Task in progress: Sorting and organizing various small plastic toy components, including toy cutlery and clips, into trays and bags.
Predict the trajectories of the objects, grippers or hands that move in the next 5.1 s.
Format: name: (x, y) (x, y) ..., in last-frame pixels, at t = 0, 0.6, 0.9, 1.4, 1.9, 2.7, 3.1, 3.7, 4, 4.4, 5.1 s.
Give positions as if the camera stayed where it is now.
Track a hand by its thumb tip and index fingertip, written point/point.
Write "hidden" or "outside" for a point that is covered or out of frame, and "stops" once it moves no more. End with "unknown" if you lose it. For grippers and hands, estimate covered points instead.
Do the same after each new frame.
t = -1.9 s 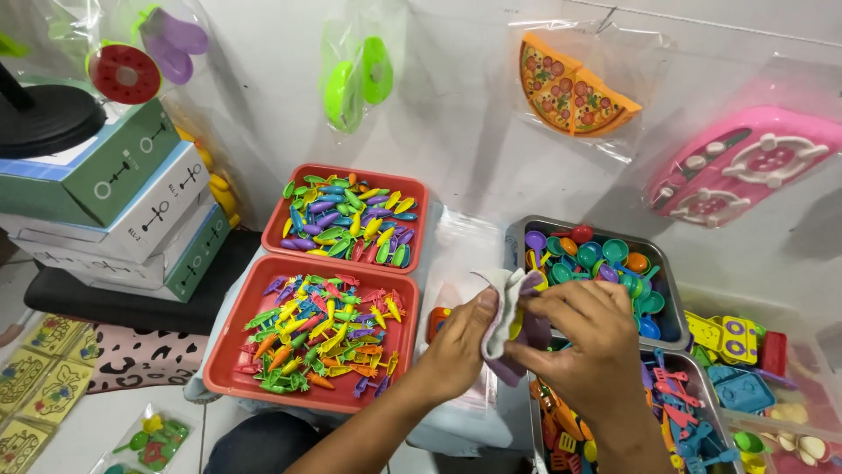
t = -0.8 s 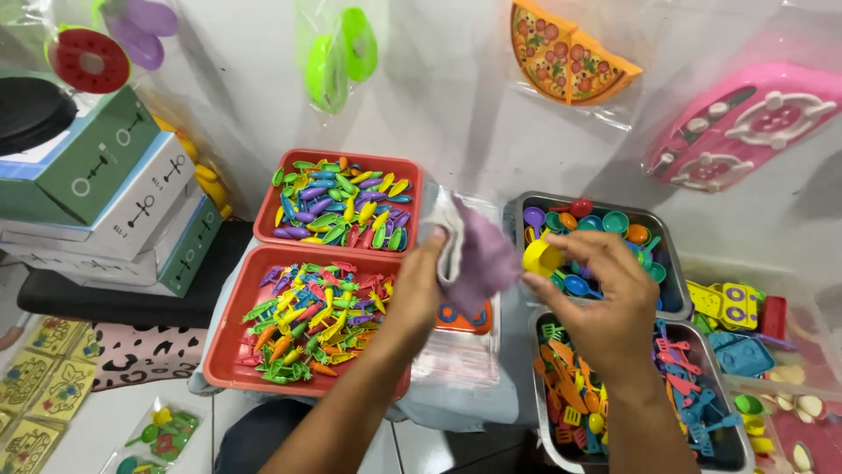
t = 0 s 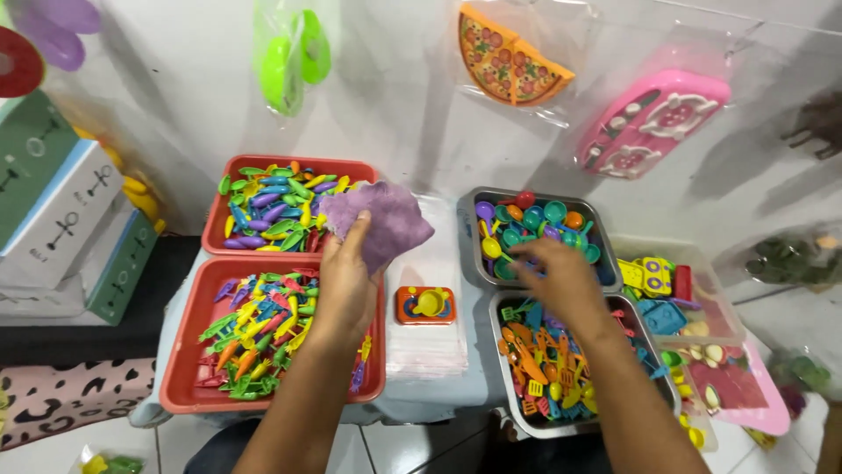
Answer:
purple and grey cloth: (382, 221) (406, 229) (412, 233) (415, 236) (473, 280) (499, 298) (490, 310) (488, 300) (478, 278) (479, 280) (469, 269)
orange toy utensil set: hidden hidden (544, 325) (553, 339) (505, 277) (512, 328) (512, 337) (522, 293) (537, 250) (505, 255) (509, 233)
left hand: (363, 206)/(366, 217) (399, 211)/(396, 216) (407, 221)/(402, 222) (410, 228)/(414, 230) (496, 285)/(485, 292) (485, 290)/(503, 289) (486, 297)/(490, 299) (491, 302)/(496, 278) (480, 279)/(480, 263) (489, 280)/(481, 260) (438, 255)/(458, 259)
right hand: (516, 270)/(511, 254) (535, 332)/(553, 331) (543, 326)/(549, 321) (561, 341)/(562, 334) (518, 260)/(519, 228) (514, 277)/(512, 268) (509, 280)/(495, 275) (511, 285)/(502, 256) (557, 247)/(554, 231) (511, 263)/(514, 249) (530, 258)/(530, 241)

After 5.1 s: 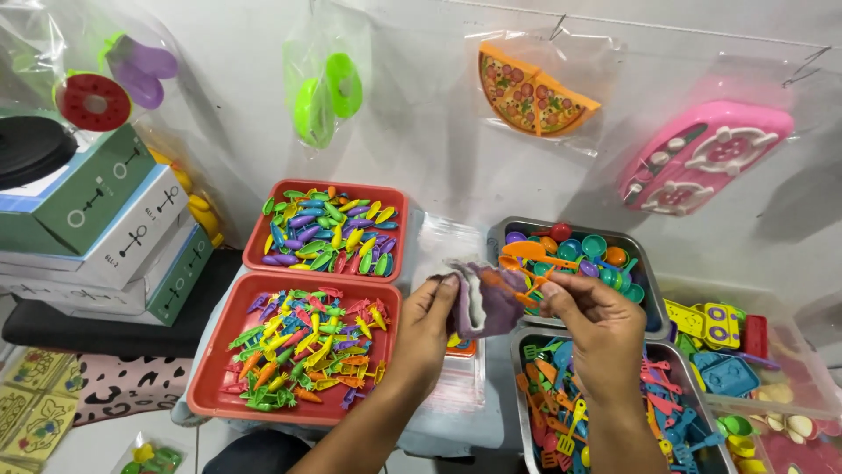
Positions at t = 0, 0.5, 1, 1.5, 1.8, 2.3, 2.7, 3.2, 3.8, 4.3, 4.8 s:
purple and grey cloth: (484, 302) (477, 316) (481, 318) (500, 320) (503, 341) (498, 329) (487, 347) (487, 333) (465, 303) (403, 258) (408, 258)
orange toy utensil set: (529, 267) (504, 275) (512, 311) (534, 311) (528, 315) (551, 308) (523, 319) (526, 319) (549, 291) (451, 300) (451, 300)
left hand: (453, 284)/(474, 289) (480, 302)/(483, 293) (481, 300)/(486, 308) (481, 299)/(503, 306) (505, 327)/(507, 330) (489, 302)/(502, 323) (502, 321)/(498, 313) (506, 334)/(503, 326) (464, 285)/(467, 279) (389, 235)/(385, 232) (389, 239)/(389, 237)
right hand: (550, 296)/(551, 277) (514, 312)/(519, 284) (518, 314)/(517, 283) (543, 299)/(540, 291) (538, 308)/(533, 278) (573, 294)/(576, 276) (531, 312)/(536, 295) (538, 316)/(543, 299) (570, 291)/(578, 275) (465, 371)/(474, 317) outside

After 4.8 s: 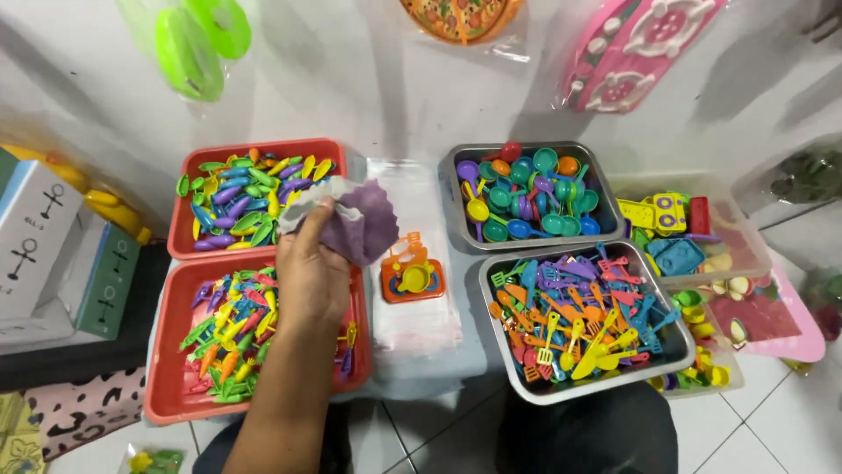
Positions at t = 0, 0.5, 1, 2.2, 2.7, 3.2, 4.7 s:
purple and grey cloth: (349, 219) (354, 222) (368, 221) (434, 244) (455, 256) (477, 309) (452, 256)
teal toy pan: hidden (564, 196) (579, 186) (451, 244) hidden hidden hidden
left hand: (323, 202)/(322, 199) (289, 217)/(309, 213) (323, 207)/(344, 208) (397, 229)/(426, 222) (435, 278)/(440, 258) (459, 303)/(455, 277) (441, 262)/(449, 258)
right hand: (537, 467)/(545, 429) (572, 205)/(573, 189) (573, 199)/(591, 174) (475, 249)/(471, 238) (479, 260)/(471, 247) (484, 286)/(474, 285) (474, 266)/(461, 235)

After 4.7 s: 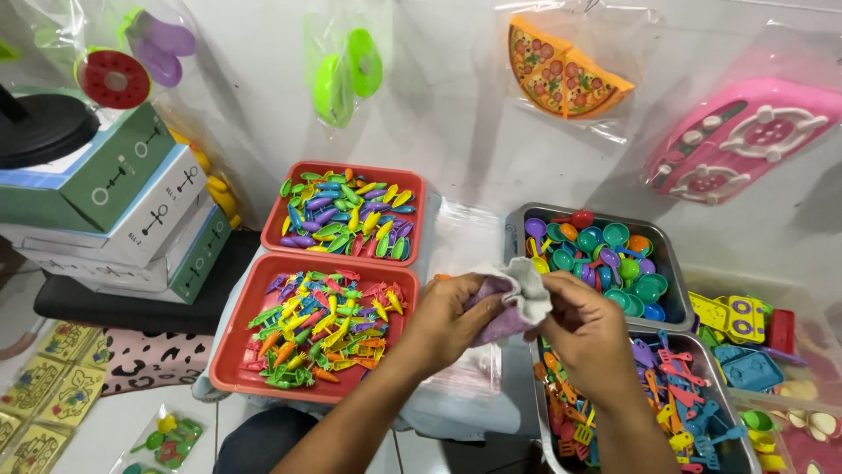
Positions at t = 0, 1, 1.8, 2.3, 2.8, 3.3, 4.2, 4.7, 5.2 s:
purple and grey cloth: (509, 302) (423, 274) (500, 307) (512, 308) (513, 312) (502, 350) (585, 288) (587, 279) (508, 318)
teal toy pan: hidden (496, 257) hidden hidden hidden (470, 273) stops
left hand: (498, 304)/(506, 302) (378, 225)/(420, 232) (461, 262)/(498, 284) (494, 316)/(501, 291) (496, 299)/(498, 310) (511, 334)/(504, 326) (328, 239)/(315, 225) (478, 262)/(476, 227) (495, 319)/(500, 298)
right hand: (530, 316)/(523, 283) (500, 257)/(487, 258) (545, 294)/(551, 286) (544, 299)/(557, 261) (547, 310)/(545, 296) (526, 363)/(508, 317) (610, 283)/(607, 284) (599, 276)/(597, 253) (525, 328)/(521, 292)

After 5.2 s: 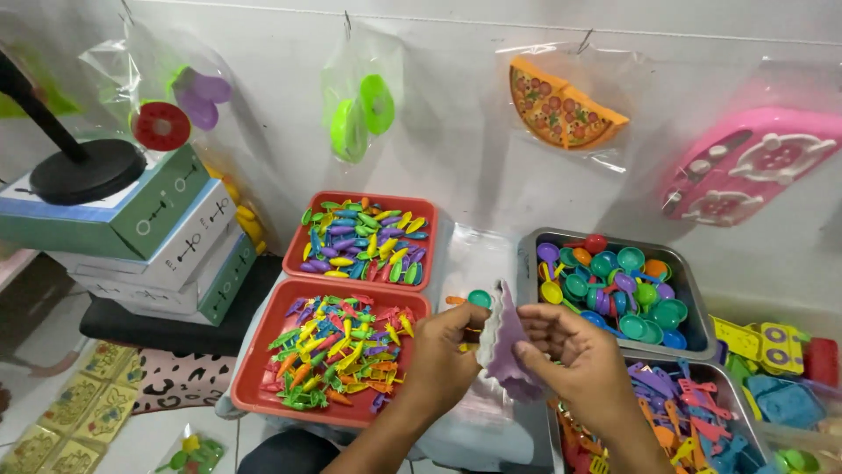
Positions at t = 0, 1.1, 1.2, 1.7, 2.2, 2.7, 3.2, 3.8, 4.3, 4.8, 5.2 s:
purple and grey cloth: (505, 345) (517, 331) (517, 334) (524, 332) (522, 343) (535, 356) (530, 362) (541, 367) (560, 317) (599, 314) (592, 317)
green toy vegetable pair: hidden hidden (520, 352) (520, 349) (523, 340) (527, 331) (530, 328) (537, 323) (492, 299) (475, 304) (469, 302)
left hand: (490, 346)/(495, 325) (497, 339)/(501, 319) (496, 338)/(503, 320) (496, 338)/(498, 316) (499, 336)/(497, 311) (513, 352)/(517, 322) (509, 343)/(496, 332) (513, 347)/(502, 328) (475, 313)/(477, 300) (465, 295)/(460, 281) (367, 329)/(368, 317)
right hand: (522, 356)/(519, 320) (524, 334)/(518, 314) (524, 334)/(524, 325) (536, 324)/(534, 305) (524, 343)/(520, 320) (533, 348)/(531, 327) (531, 342)/(513, 331) (541, 347)/(541, 345) (571, 306)/(556, 289) (608, 300)/(600, 279) (598, 304)/(596, 291)

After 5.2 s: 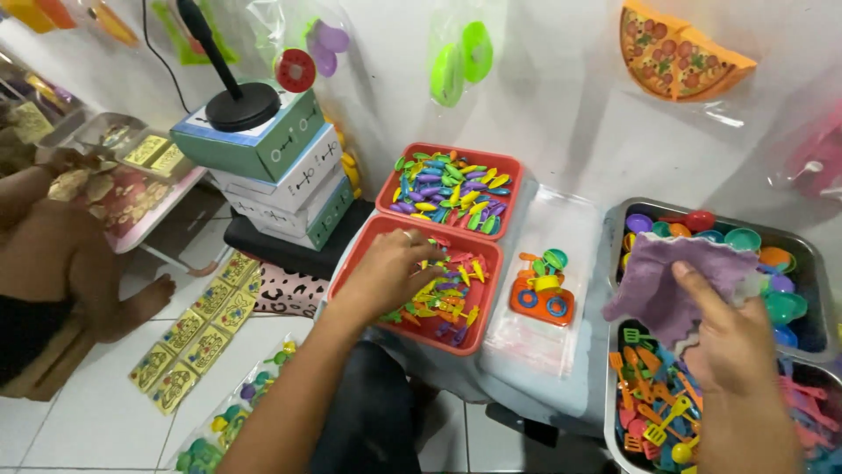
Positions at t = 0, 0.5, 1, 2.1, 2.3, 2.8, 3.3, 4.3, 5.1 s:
purple and grey cloth: (678, 286) (674, 289) (672, 290) (603, 294) (594, 283) (589, 312) (596, 316) (608, 298) (597, 315)
yellow toy carrot pair: (471, 271) (471, 271) hidden (592, 264) (583, 268) hidden hidden (570, 253) (604, 269)
left hand: (438, 270)/(440, 260) (468, 268)/(458, 259) (450, 264)/(448, 254) (581, 282)/(570, 270) (586, 287)/(572, 270) (571, 293)/(571, 285) (571, 298)/(568, 291) (548, 263)/(552, 260) (573, 283)/(581, 282)
right hand: (687, 273)/(687, 259) (678, 280)/(681, 264) (676, 282)/(678, 267) (663, 297)/(600, 277) (612, 297)/(593, 266) (599, 286)/(595, 282) (602, 286)/(595, 299) (659, 282)/(636, 280) (595, 298)/(599, 285)

